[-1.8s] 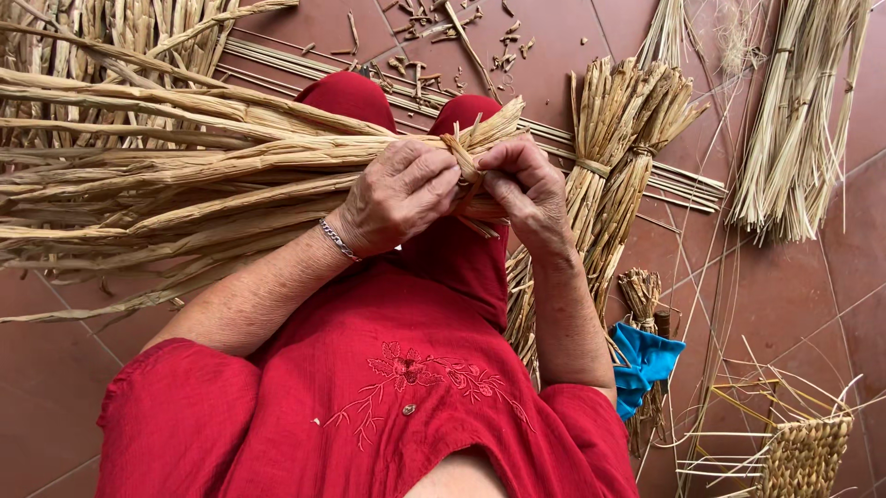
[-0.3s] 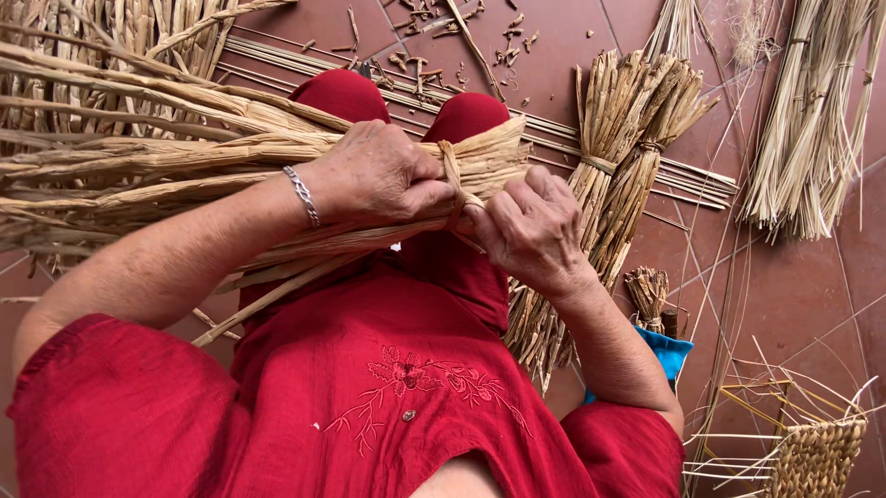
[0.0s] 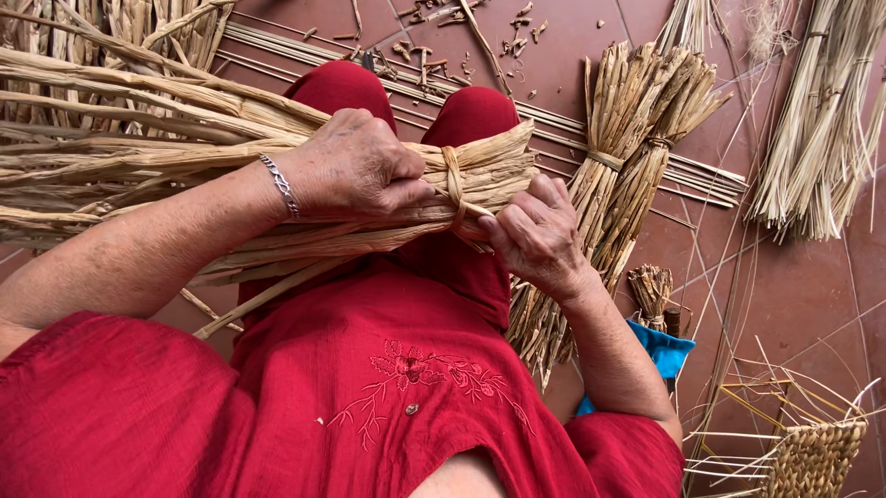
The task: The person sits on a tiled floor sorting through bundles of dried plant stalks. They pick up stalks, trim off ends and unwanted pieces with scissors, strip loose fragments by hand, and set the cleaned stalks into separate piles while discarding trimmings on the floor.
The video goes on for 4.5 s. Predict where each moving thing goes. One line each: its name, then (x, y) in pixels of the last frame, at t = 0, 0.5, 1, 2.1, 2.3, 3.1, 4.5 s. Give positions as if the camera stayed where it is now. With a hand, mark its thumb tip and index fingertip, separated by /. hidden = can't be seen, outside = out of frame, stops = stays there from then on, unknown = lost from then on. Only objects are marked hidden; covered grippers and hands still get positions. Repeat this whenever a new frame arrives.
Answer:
left hand: (427, 190)/(392, 184) (418, 187)/(387, 179) (453, 191)/(455, 192) (456, 192)/(465, 179) (457, 197)/(465, 180) (466, 212)/(474, 177) (444, 215)/(440, 199)
right hand: (482, 214)/(508, 226) (490, 216)/(510, 227) (493, 205)/(513, 214) (480, 181)/(486, 168) (469, 194)/(477, 174) (479, 195)/(493, 194) (491, 199)/(502, 202)

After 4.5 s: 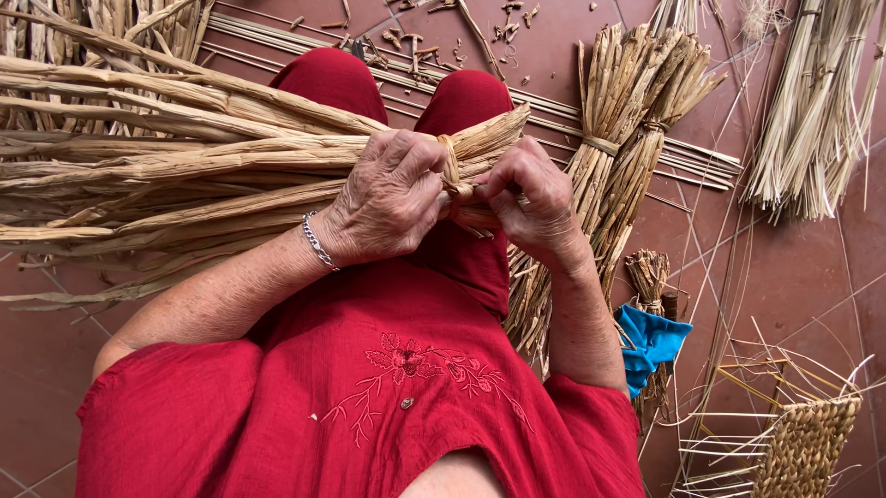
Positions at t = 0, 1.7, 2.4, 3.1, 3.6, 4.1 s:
large tied bundle of dried stalks: (249, 166) hidden hidden (851, 47) outside (639, 229)
right hand: (485, 185)/(497, 187) outside outside (564, 77)/outside (729, 205)/(798, 184) (569, 214)/(641, 190)

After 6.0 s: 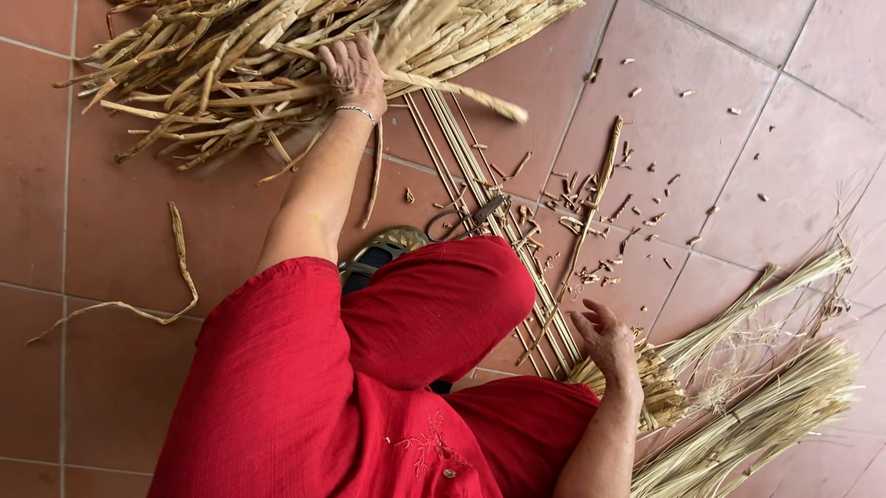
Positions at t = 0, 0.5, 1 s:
loose pile of thick dried stalks: (312, 58) (324, 50) (335, 42)
right hand: (575, 315)/(586, 300) (583, 329)/(594, 317) (584, 329)/(593, 317)

